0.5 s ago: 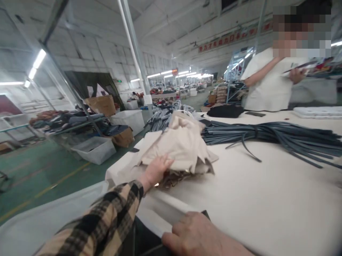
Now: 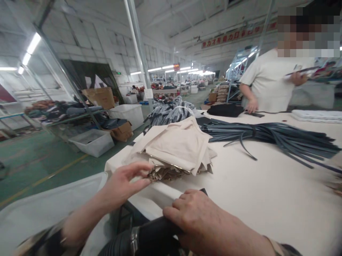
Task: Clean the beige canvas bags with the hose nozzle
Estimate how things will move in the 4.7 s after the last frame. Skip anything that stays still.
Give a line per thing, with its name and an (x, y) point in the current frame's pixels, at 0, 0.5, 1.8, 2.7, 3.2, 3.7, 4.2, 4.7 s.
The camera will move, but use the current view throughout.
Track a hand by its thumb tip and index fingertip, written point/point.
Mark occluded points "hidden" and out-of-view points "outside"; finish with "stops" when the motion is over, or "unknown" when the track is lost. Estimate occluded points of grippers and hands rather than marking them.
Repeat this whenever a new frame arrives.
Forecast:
black hose nozzle: (167, 226) (141, 204) (151, 165) (216, 198) (218, 201) (202, 178) (210, 170) (216, 164)
beige canvas bag: hidden hidden (256, 186) (278, 204) (272, 202) (276, 200) (289, 226) (296, 232)
right hand: (180, 230)/(176, 224) (152, 200)/(146, 196) (328, 228)/(295, 209) (244, 211)/(236, 204) (247, 210)/(242, 212) (240, 206)/(242, 206) (232, 206)/(228, 185) (239, 212)/(232, 190)

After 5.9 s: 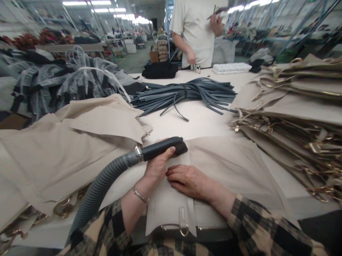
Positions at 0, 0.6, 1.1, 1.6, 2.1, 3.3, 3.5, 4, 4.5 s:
black hose nozzle: (163, 147) (141, 148) (36, 240) (77, 225) (144, 184) (116, 189) (111, 162) (144, 147) (59, 188)
beige canvas bag: (214, 181) (207, 175) (201, 178) (210, 180) (216, 184) (213, 179) (210, 185) (215, 192) (188, 158)
left hand: (172, 148)/(166, 142) (152, 150)/(146, 145) (52, 242)/(67, 209) (83, 234)/(96, 202) (151, 191)/(148, 174) (125, 192)/(128, 171) (119, 158)/(120, 150) (150, 143)/(149, 141) (56, 198)/(83, 166)
right hand: (171, 184)/(168, 184) (173, 171)/(168, 171) (151, 226)/(147, 211) (188, 170)/(184, 173) (189, 170)/(182, 170) (173, 149)/(172, 156) (170, 159)/(169, 163) (171, 162)/(167, 160) (141, 130)/(139, 130)

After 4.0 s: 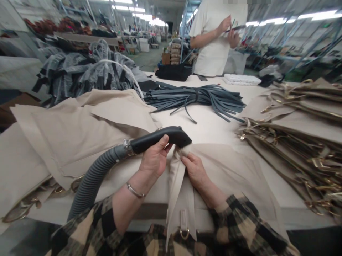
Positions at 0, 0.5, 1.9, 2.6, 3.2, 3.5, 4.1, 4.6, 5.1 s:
black hose nozzle: (160, 138) (106, 156) (220, 182) (72, 215) (95, 199) (112, 186) (148, 167) (155, 171) (150, 173)
beige canvas bag: (219, 188) (195, 156) (183, 156) (194, 160) (209, 163) (207, 164) (211, 167) (214, 170) (208, 168)
left hand: (167, 135)/(164, 133) (108, 162)/(119, 142) (235, 187)/(228, 176) (45, 240)/(84, 197) (72, 209)/(101, 185) (99, 191)/(116, 174) (159, 172)/(155, 163) (163, 173)/(160, 164) (158, 173)/(157, 164)
right hand: (180, 156)/(175, 155) (154, 124)/(151, 123) (239, 223)/(228, 212) (186, 202)/(178, 197) (191, 178)/(185, 177) (172, 178)/(172, 169) (166, 188)/(171, 164) (173, 187)/(174, 159) (176, 142)/(171, 139)

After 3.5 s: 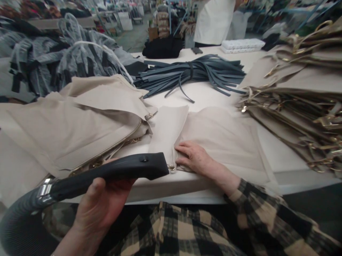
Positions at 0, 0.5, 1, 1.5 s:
black hose nozzle: (112, 171) (146, 150) (155, 153) (149, 155)
beige canvas bag: (208, 142) (213, 144) (215, 146) (209, 146)
left hand: (97, 176)/(115, 160) (158, 153)/(154, 146) (162, 154)/(160, 146) (157, 155)/(157, 147)
right hand: (175, 160)/(174, 151) (170, 169)/(172, 147) (176, 167)/(174, 141) (175, 125)/(170, 122)

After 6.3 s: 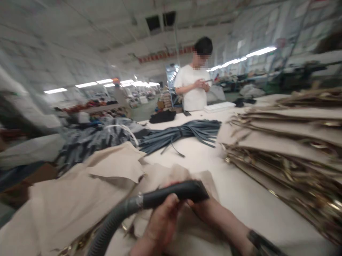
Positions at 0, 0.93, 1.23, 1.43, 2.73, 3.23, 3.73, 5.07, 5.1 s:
black hose nozzle: (174, 193) (188, 175) hidden hidden (120, 230) (114, 224) (82, 220) (126, 206) (126, 205)
beige canvas bag: (179, 203) (189, 216) (187, 214) (186, 215) (169, 198) (164, 189) (140, 125) (200, 197) (200, 197)
left hand: (173, 190)/(175, 183) (195, 174)/(190, 172) unknown
right hand: (192, 197)/(186, 186) (186, 202)/(186, 190) (188, 200)/(187, 194) (188, 199)/(188, 193) (252, 229)/(252, 215) (208, 188)/(203, 186) (176, 155)/(164, 138) (164, 198)/(163, 188) (164, 198)/(163, 188)

